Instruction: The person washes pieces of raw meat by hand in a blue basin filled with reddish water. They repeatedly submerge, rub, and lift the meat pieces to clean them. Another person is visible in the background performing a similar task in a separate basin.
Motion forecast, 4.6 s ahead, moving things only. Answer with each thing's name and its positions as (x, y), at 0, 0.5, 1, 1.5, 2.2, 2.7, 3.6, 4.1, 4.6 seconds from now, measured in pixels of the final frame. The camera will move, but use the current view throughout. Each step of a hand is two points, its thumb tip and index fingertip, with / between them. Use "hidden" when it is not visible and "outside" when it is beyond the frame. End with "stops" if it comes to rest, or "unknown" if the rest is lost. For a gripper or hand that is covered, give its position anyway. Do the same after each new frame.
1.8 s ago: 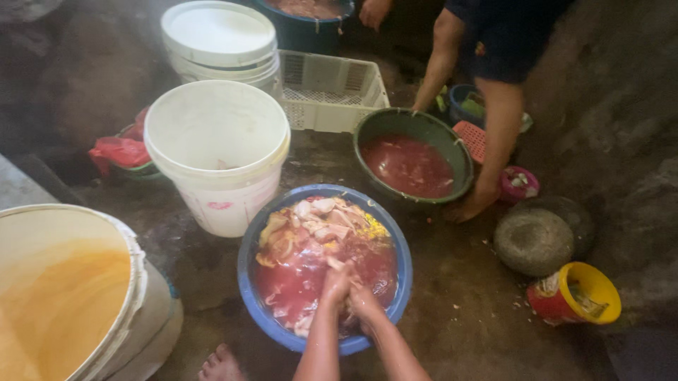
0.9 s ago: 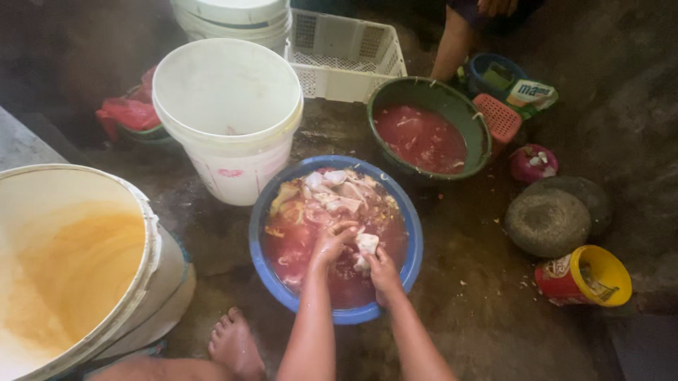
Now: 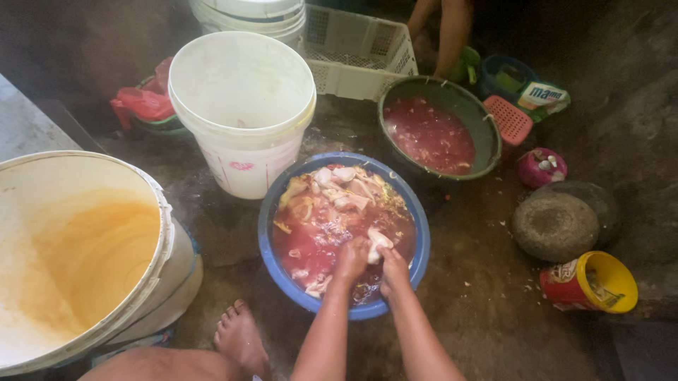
pale raw meat piece: (377, 244) (365, 223) (243, 94) hidden hidden hidden hidden hidden hidden
pale raw meat piece: hidden hidden hidden (366, 263) (360, 253) (361, 250) (353, 251) (354, 247) (357, 258)
left hand: (369, 240)/(367, 245) (352, 233)/(353, 247) (383, 278)/(375, 270) (373, 238)/(377, 251) (365, 257)/(355, 238) (366, 259)/(360, 248) (339, 232)/(338, 241) (330, 228)/(333, 236) (331, 224)/(336, 235)
right hand: (379, 247)/(376, 241) (364, 228)/(369, 227) (340, 194)/(344, 185) (377, 243)/(366, 244) (372, 243)/(368, 248) (366, 249)/(364, 241) (357, 247)/(355, 251) (378, 240)/(372, 248) (353, 252)/(357, 254)

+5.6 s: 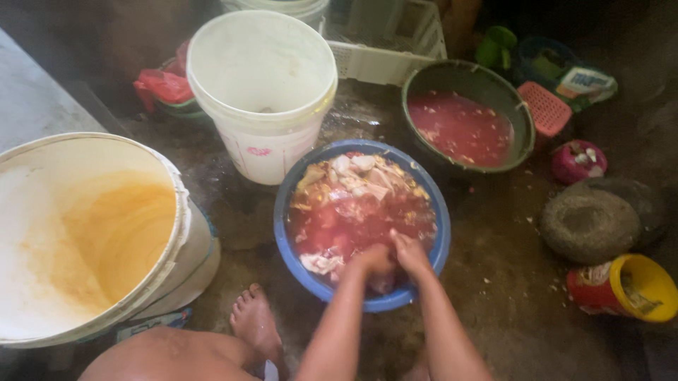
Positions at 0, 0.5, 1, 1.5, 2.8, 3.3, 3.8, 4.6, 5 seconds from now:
pale raw meat piece: (386, 265) (376, 255) (396, 242) (397, 227) (364, 231) (374, 245) (379, 237) hidden hidden
left hand: (396, 264)/(395, 263) (386, 241)/(382, 235) (395, 248)/(389, 261) (387, 221)/(381, 241) (334, 199)/(350, 206) (369, 226)/(364, 232) (361, 221)/(356, 231) (398, 268)/(391, 261) (388, 253)/(388, 252)
right hand: (393, 233)/(387, 238) (389, 239)/(383, 237) (408, 225)/(395, 236) (394, 230)/(385, 231) (364, 249)/(363, 241) (389, 232)/(381, 238) (373, 240)/(382, 230) (365, 169)/(373, 162) (392, 231)/(387, 238)

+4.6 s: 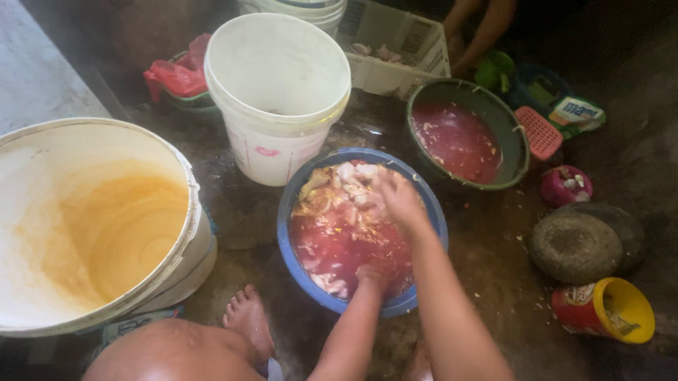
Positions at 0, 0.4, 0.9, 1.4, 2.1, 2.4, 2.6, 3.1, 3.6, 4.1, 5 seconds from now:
pale raw meat piece: hidden (384, 258) (380, 243) (381, 241) (376, 242) (376, 241) (374, 234) (385, 245) (380, 245) (381, 259) hidden
left hand: (395, 277)/(388, 270) (386, 261)/(386, 261) (375, 229)/(382, 235) (377, 235)/(370, 238) (350, 224)/(374, 236) (361, 224)/(372, 224) (381, 235)/(377, 235) (378, 233)/(376, 243) (387, 237)/(394, 241) (344, 220)/(338, 222) (376, 229)/(368, 218)
right hand: (375, 178)/(380, 172) (391, 241)/(385, 247) (386, 246)/(386, 240) (384, 245)/(375, 247) (388, 251)/(389, 242) (386, 252)/(387, 244) (387, 242)/(388, 240) (387, 244)/(384, 242) (383, 248)/(379, 244) (390, 256)/(389, 252) (400, 223)/(398, 218)

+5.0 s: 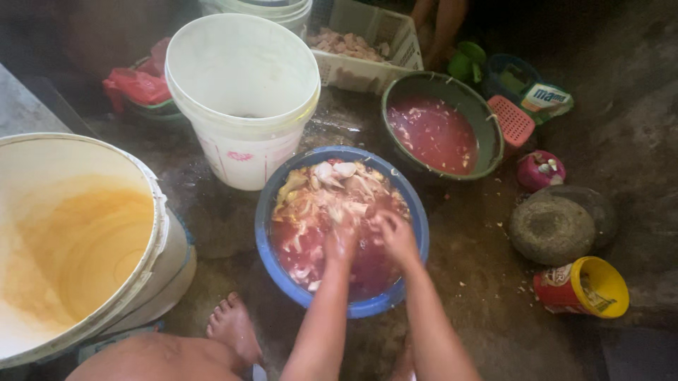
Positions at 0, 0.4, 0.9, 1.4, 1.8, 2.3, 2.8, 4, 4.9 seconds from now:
pale raw meat piece: hidden (357, 235) (365, 247) (353, 237) (356, 243) (363, 249) (366, 237) hidden hidden
pale raw meat piece: hidden hidden hidden hidden hidden hidden hidden (348, 223) (351, 245)
left hand: (355, 225)/(347, 214) (355, 223)/(363, 221) (372, 238)/(368, 240) (347, 221)/(344, 231) (349, 229)/(347, 236) (358, 232)/(355, 241) (361, 232)/(349, 207) (331, 208)/(316, 199) (353, 239)/(354, 238)
right hand: (378, 218)/(376, 212) (365, 239)/(358, 245) (375, 237)/(365, 251) (391, 231)/(384, 244) (362, 237)/(358, 235) (373, 239)/(371, 241) (372, 233)/(385, 230) (358, 239)/(359, 223) (385, 226)/(379, 242)

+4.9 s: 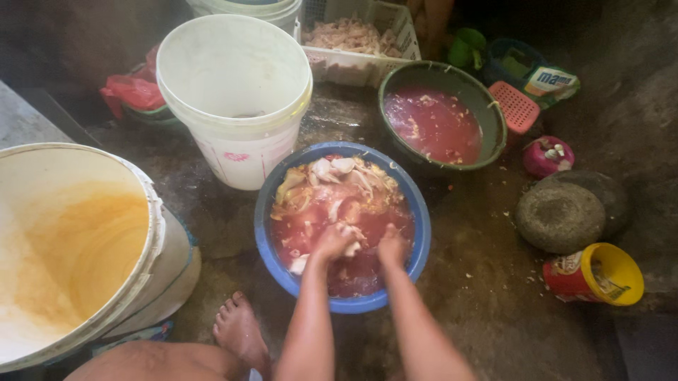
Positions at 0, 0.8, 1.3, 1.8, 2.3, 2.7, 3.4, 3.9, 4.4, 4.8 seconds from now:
pale raw meat piece: (352, 241) (366, 248) (351, 246) (358, 207) hidden hidden hidden hidden hidden hidden
pale raw meat piece: hidden hidden hidden hidden (337, 208) (380, 228) (336, 232) (350, 245) stops
left hand: (354, 235)/(355, 234) (338, 226)/(339, 237) (335, 216)/(336, 225) (304, 179)/(291, 172) (316, 201)/(312, 201) (374, 218)/(384, 225) (312, 199)/(326, 207) (335, 210)/(344, 215) (324, 208)/(333, 222) (331, 212)/(336, 211)
right hand: (386, 222)/(382, 238) (366, 240)/(361, 237) (355, 250)/(353, 247) (368, 203)/(363, 195) (345, 206)/(350, 199) (378, 236)/(371, 239) (357, 251)/(356, 252) (364, 239)/(359, 240) stops

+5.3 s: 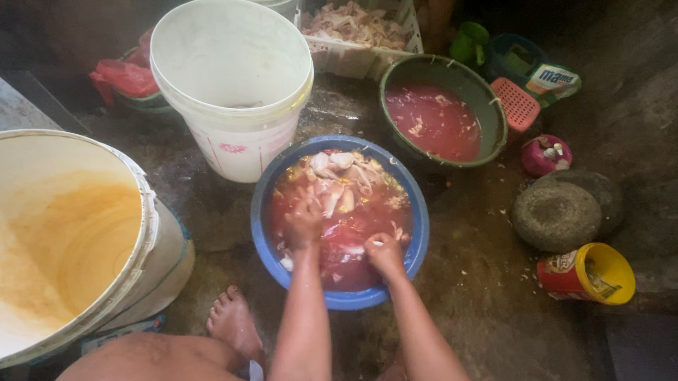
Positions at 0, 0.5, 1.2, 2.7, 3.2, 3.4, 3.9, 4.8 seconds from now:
pale raw meat piece: (358, 250) (267, 75) hidden hidden hidden hidden hidden hidden
pale raw meat piece: hidden hidden (359, 230) (360, 242) (356, 201) (296, 87) hidden hidden
pale raw meat piece: hidden hidden hidden hidden hidden hidden (344, 219) (376, 223)
left hand: (311, 199)/(306, 192) (328, 215)/(323, 203) (347, 212)/(339, 209) (343, 228)/(340, 234) (320, 194)/(299, 183) (319, 199)/(294, 186) (352, 214)/(336, 214) (372, 221)/(373, 213)
right hand: (367, 243)/(367, 243) (352, 151)/(365, 118) (371, 233)/(364, 247) (358, 241)/(356, 239) (365, 201)/(366, 194) (335, 144)/(353, 98) (378, 220)/(376, 216) (387, 222)/(382, 220)

